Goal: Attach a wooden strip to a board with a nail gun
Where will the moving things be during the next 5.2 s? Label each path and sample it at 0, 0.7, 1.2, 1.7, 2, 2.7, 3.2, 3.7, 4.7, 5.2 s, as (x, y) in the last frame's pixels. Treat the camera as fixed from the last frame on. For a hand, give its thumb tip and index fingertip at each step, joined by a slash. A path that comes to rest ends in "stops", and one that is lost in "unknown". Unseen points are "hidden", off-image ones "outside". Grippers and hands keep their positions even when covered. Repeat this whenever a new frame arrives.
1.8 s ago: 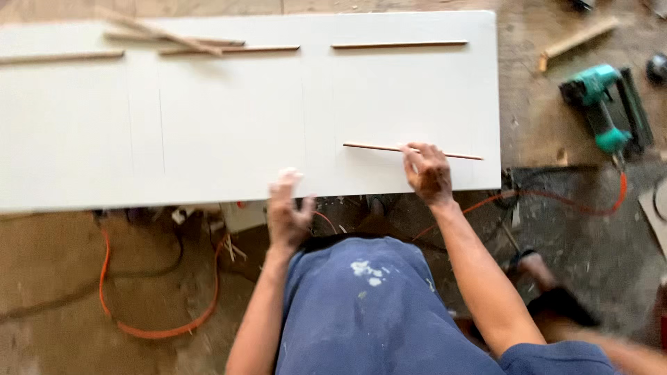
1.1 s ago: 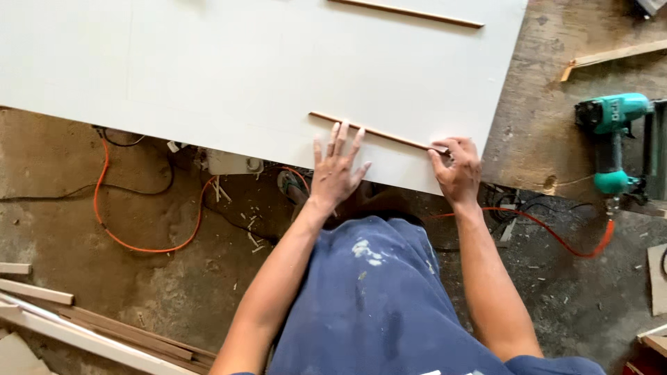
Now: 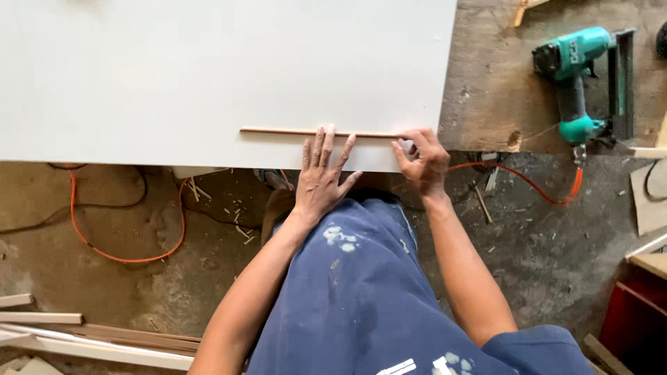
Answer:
right hand: (394, 144)/(397, 135) (397, 143)/(397, 136) (396, 146)/(397, 137) (398, 145)/(396, 137) (401, 143)/(400, 136) (399, 138)/(398, 135) (399, 139)/(398, 135) (398, 148)/(401, 135) (512, 120)/(541, 103) (562, 106)/(608, 67)

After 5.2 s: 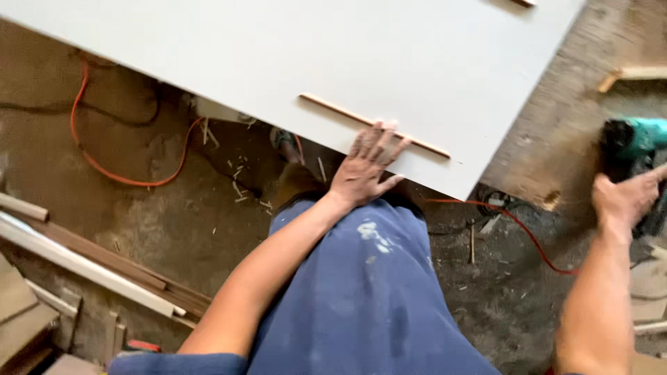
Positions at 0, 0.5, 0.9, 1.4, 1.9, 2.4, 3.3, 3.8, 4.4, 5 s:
teal pneumatic nail gun: (638, 156) (642, 180) (522, 174) (497, 169) (512, 170) (516, 171) (514, 171) (512, 171) (503, 166) (490, 168)
right hand: (609, 180)/outside (633, 200)/(637, 173) (519, 200)/(532, 184) (503, 196)/(511, 191) (513, 189)/(523, 189) (514, 187)/(525, 189) (508, 185)/(524, 189) (505, 196)/(518, 187) (494, 187)/(513, 176) (490, 188)/(502, 187)

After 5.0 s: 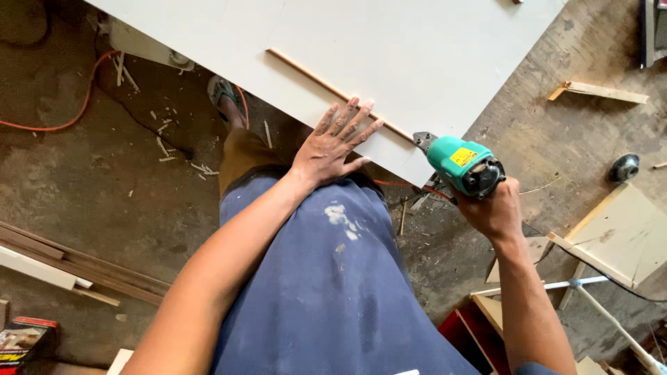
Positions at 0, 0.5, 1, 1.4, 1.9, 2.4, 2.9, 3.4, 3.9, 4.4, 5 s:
teal pneumatic nail gun: (462, 164) (470, 166) (471, 166) (468, 167) (471, 166) (456, 165) (443, 164) stops
right hand: (455, 181)/(466, 181) (452, 189)/(469, 165) (461, 184)/(472, 186) (457, 182)/(470, 184) (456, 184)/(469, 165) (453, 188)/(462, 181) (446, 185)/(455, 183) (448, 184)/(454, 186) (450, 187)/(458, 183) (448, 187)/(455, 180) (449, 186)/(455, 176)

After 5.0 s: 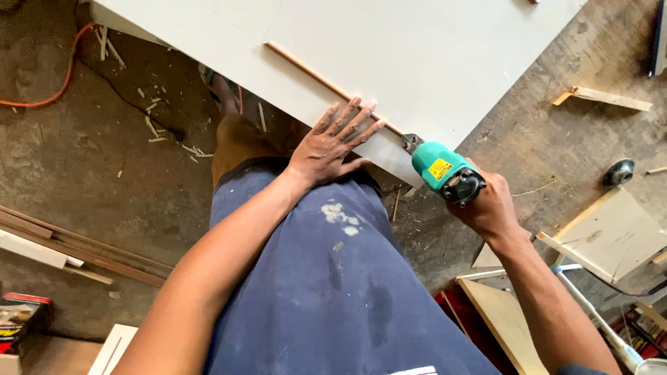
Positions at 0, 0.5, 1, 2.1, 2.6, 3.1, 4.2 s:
thin wooden strip: (341, 93) (343, 93) (340, 93) (295, 65) (284, 58) stops
teal pneumatic nail gun: (444, 170) (464, 160) (450, 161) (365, 95) (338, 84) (337, 81) (332, 78)
left hand: (370, 160)/(385, 122) (371, 162)/(385, 122) (333, 141)/(331, 85) (285, 108)/(270, 54) (283, 105)/(267, 52) stops
right hand: (451, 189)/(457, 180) (456, 181)/(467, 172) (438, 178)/(451, 178) (363, 118)/(375, 129) (343, 109)/(352, 115) (340, 109)/(351, 116) (333, 108)/(344, 111)

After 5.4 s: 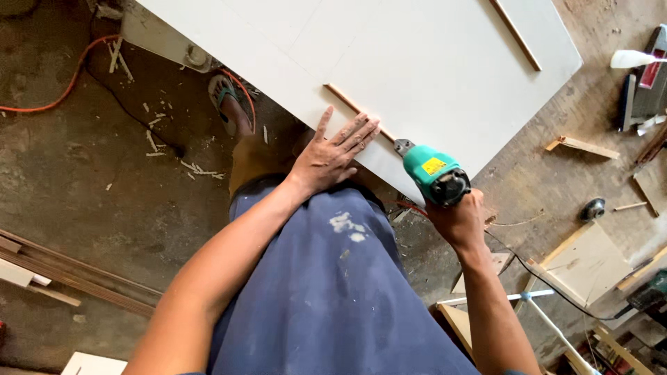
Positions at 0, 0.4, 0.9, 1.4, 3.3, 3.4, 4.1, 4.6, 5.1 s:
thin wooden strip: (379, 129) (379, 129) (379, 129) (381, 130) (393, 131) stops
teal pneumatic nail gun: (434, 172) (428, 169) (428, 169) (430, 165) hidden hidden (565, 144) stops
left hand: (357, 169)/(379, 132) (348, 168)/(379, 131) (349, 163)/(379, 132) (346, 166)/(381, 133) outside outside/(291, 3) outside outside (178, 20)/outside
right hand: (428, 192)/(437, 197) (426, 190)/(437, 193) (428, 191)/(438, 195) (430, 185)/(441, 189) (328, 219)/(329, 215) (331, 183)/(332, 178) (235, 64)/(243, 54) outside outside

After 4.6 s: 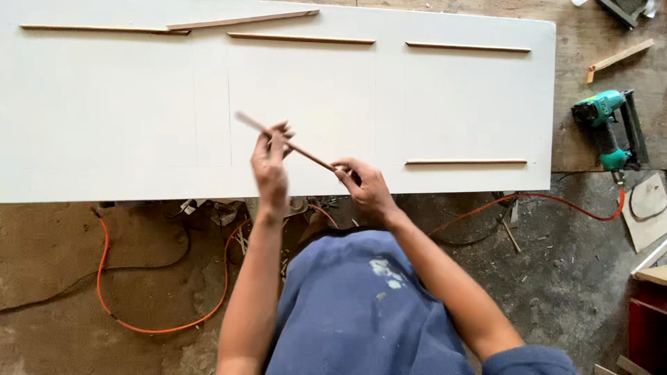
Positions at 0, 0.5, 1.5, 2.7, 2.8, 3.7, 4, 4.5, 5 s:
thin wooden strip: (291, 145) (300, 161) (309, 162) stops
left hand: (278, 133)/(290, 124) (323, 197)/(306, 165) (330, 199)/(307, 163) stops
right hand: (335, 173)/(331, 165) (330, 165)/(320, 161) (339, 201)/(335, 166) (340, 203)/(336, 168) (341, 204)/(336, 169) (338, 207)/(336, 168) stops

